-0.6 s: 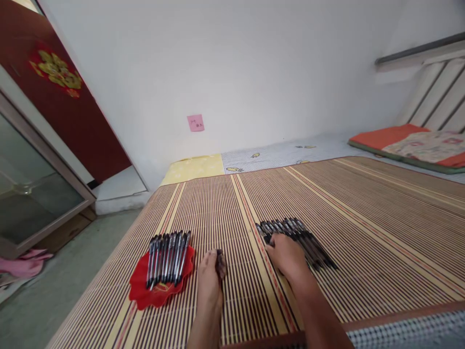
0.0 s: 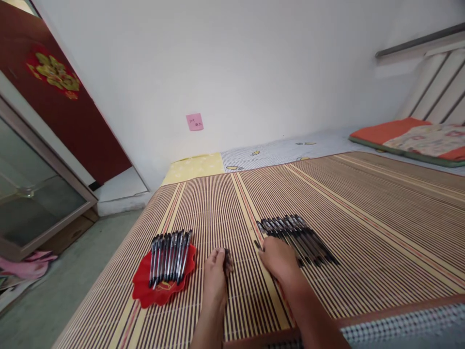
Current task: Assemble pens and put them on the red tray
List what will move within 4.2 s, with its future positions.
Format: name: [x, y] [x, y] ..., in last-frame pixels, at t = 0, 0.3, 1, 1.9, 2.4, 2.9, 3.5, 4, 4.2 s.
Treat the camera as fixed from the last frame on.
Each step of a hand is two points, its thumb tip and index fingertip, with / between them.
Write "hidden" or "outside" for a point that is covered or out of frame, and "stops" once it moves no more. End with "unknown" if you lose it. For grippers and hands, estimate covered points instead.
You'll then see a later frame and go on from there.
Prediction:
clear pen barrel with black grip: [259, 246] [229, 255] [224, 258] [226, 259] [229, 255] [231, 257] [234, 258] [237, 258] [241, 259]
thin pen refill with tip: hidden hidden [263, 229] [264, 236] [240, 240] [242, 241] [247, 244] [255, 236] [258, 230]
left hand: [227, 245]/[227, 255] [232, 246]/[236, 255] [231, 247]/[231, 251] [232, 247]/[231, 252] [239, 250]/[238, 248] [243, 254]/[241, 254] [246, 259]/[242, 258] [237, 247]/[242, 242] [242, 249]/[247, 244]
right hand: [261, 251]/[263, 253] [230, 250]/[227, 258] [276, 242]/[273, 243] [267, 246]/[270, 249] [241, 238]/[242, 241] [249, 228]/[244, 225] [250, 233]/[246, 230] [268, 221]/[270, 220] [272, 218]/[275, 219]

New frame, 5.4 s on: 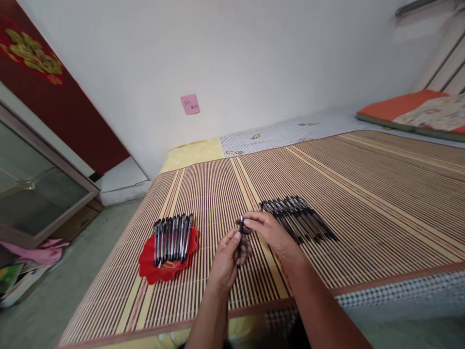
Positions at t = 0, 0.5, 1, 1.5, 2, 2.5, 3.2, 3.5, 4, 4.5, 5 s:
clear pen barrel with black grip: [240, 240] [243, 242] [242, 243] [243, 242] [243, 242] [243, 240] [229, 240] [228, 239] [229, 240] [233, 236] [233, 235]
clear and black pen cap: hidden hidden hidden hidden hidden hidden [260, 209] [257, 216] [250, 223] [255, 208] [256, 211]
left hand: [242, 231]/[245, 231] [246, 233]/[248, 235] [245, 233]/[248, 234] [245, 233]/[248, 236] [244, 233]/[247, 234] [245, 232]/[246, 233] [231, 229]/[230, 232] [227, 227]/[230, 233] [228, 227]/[230, 233] [235, 229]/[234, 230] [241, 233]/[241, 231]
right hand: [243, 220]/[238, 219] [242, 221]/[243, 219] [242, 220]/[242, 218] [245, 217]/[242, 217] [244, 219]/[240, 217] [240, 219]/[240, 222] [247, 219]/[251, 216] [261, 213]/[257, 211] [254, 227]/[247, 224] [247, 211]/[249, 209] [249, 213]/[248, 210]

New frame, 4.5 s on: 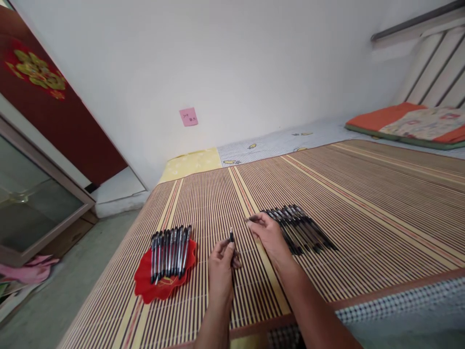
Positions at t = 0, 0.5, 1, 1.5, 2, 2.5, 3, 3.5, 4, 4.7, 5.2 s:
clear pen barrel with black grip: [232, 248] [233, 248] [238, 247] [239, 250] [237, 245] [172, 246] [180, 247] [187, 247] stops
clear and black pen cap: [254, 219] [255, 222] [249, 228] [243, 234] [236, 232] [173, 230] [182, 232] [190, 234] stops
left hand: [235, 242]/[233, 242] [241, 245]/[240, 243] [245, 247]/[246, 243] [247, 247]/[239, 241] [238, 246]/[236, 243] [177, 244]/[174, 243] unknown
right hand: [247, 222]/[249, 220] [248, 224]/[248, 221] [246, 228]/[249, 233] [237, 239]/[243, 242] [232, 238]/[239, 248] [238, 228]/[244, 241] [240, 228]/[243, 236] [238, 230]/[243, 238] stops

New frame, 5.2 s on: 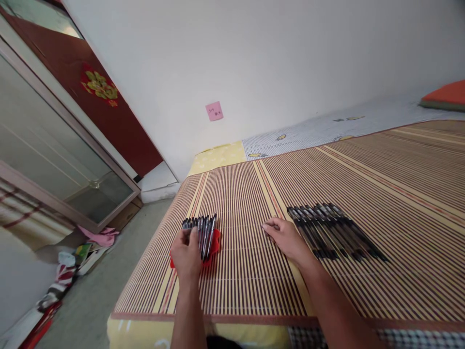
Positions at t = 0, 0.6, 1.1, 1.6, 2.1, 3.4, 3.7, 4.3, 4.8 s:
clear pen barrel with black grip: hidden hidden hidden [299, 223] [301, 229] [274, 241] stops
thin pen refill with tip: hidden hidden hidden hidden hidden [299, 225] [299, 227] [278, 224] [264, 226]
left hand: [195, 229]/[195, 235] [183, 227]/[208, 209] [255, 233]/[254, 239] [255, 233]/[253, 244] [250, 233]/[250, 243] [248, 231]/[249, 240] [248, 231]/[249, 240] [260, 236]/[258, 242] [268, 241]/[268, 245]
right hand: [263, 225]/[264, 230] [266, 215]/[262, 222] [250, 219]/[237, 232] [294, 225]/[292, 226] [304, 235]/[304, 235] [308, 232]/[306, 232] [307, 233]/[304, 235] [285, 232]/[281, 230] [265, 225]/[264, 221]

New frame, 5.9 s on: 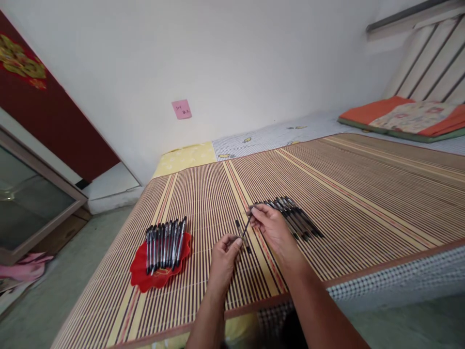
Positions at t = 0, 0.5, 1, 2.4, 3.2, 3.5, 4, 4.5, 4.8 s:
thin pen refill with tip: [247, 225] [269, 206] [263, 206] [264, 206] [263, 210] hidden hidden hidden hidden
left hand: [241, 239]/[240, 243] [243, 243]/[242, 240] [239, 245]/[238, 244] [234, 242]/[237, 238] [238, 248]/[242, 243] [242, 245]/[242, 241] [244, 251]/[242, 242] stops
right hand: [252, 209]/[252, 209] [282, 197]/[281, 200] [280, 194]/[278, 199] [280, 193]/[280, 196] [272, 195]/[269, 191] [251, 207]/[248, 205] [248, 212]/[246, 212] [251, 209]/[245, 208] [249, 211]/[247, 211]

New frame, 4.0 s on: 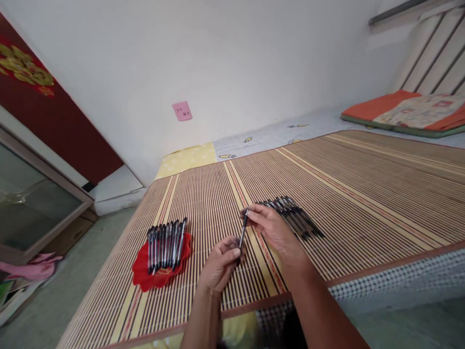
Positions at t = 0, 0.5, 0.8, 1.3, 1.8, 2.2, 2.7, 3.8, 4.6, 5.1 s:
clear pen barrel with black grip: [243, 237] [241, 234] [243, 237] [244, 235] [244, 235] [246, 237] [225, 227] [230, 229] [239, 233] [241, 230]
clear and black pen cap: hidden hidden hidden hidden hidden hidden [255, 207] [248, 221] [254, 202] [244, 208]
left hand: [242, 251]/[240, 242] [242, 250]/[241, 240] [244, 251]/[241, 242] [246, 251]/[241, 241] [246, 251]/[241, 242] [250, 248]/[243, 243] [230, 235]/[225, 233] [234, 238]/[230, 234] [243, 243]/[239, 240] [243, 243]/[241, 237]
right hand: [246, 213]/[244, 213] [249, 209]/[243, 208] [246, 211]/[245, 211] [248, 209]/[245, 210] [248, 209]/[245, 213] [245, 213]/[249, 217] [266, 211]/[258, 202] [250, 226]/[251, 221] [249, 207]/[251, 206] [243, 216]/[244, 214]

